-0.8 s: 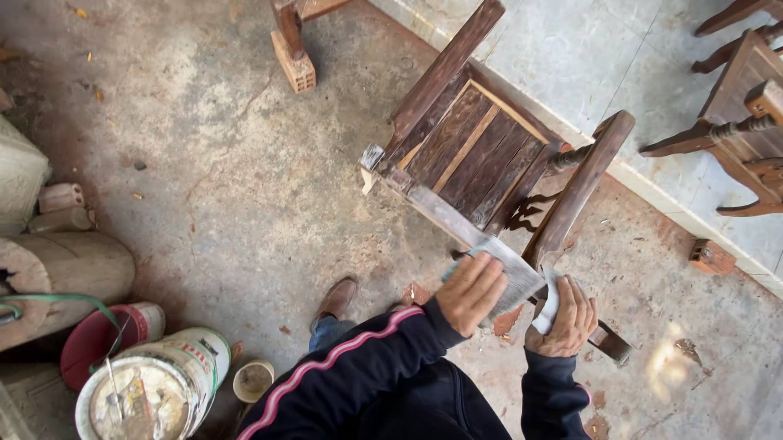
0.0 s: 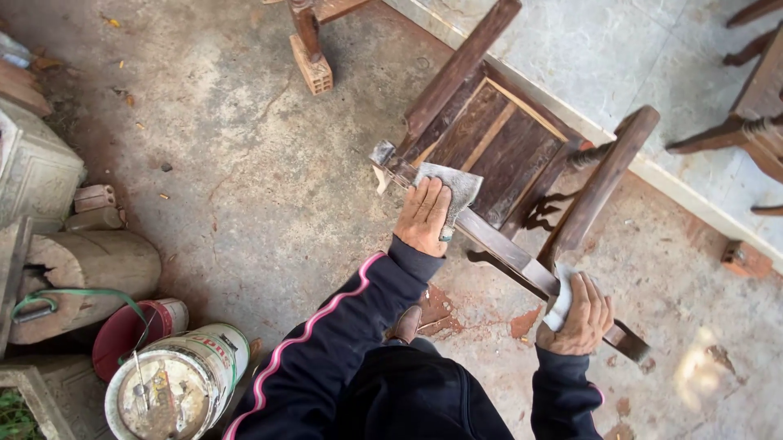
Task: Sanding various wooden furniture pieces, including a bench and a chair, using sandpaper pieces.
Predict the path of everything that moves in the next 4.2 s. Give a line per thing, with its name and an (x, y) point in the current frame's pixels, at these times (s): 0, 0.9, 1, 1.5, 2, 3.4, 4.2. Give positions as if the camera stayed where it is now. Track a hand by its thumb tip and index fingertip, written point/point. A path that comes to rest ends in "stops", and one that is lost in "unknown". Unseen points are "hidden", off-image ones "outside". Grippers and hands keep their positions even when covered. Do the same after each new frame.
grey sandpaper sheet: (450, 192) (466, 173) (463, 165) (468, 165) (463, 161) (495, 203) (486, 195)
white sandpaper piece: (560, 297) (542, 270) (568, 288) (601, 284) (590, 274) (607, 288) (615, 287)
left hand: (450, 229)/(453, 208) (448, 205)/(461, 175) (445, 183)/(459, 156) (455, 171)/(463, 154) (453, 162)/(459, 150) (473, 229)/(497, 196) (464, 200)/(489, 187)
right hand: (555, 295)/(577, 276) (516, 293)/(546, 257) (538, 317)/(557, 270) (561, 300)/(592, 274) (552, 281)/(578, 264) (578, 290)/(609, 284) (594, 282)/(618, 281)

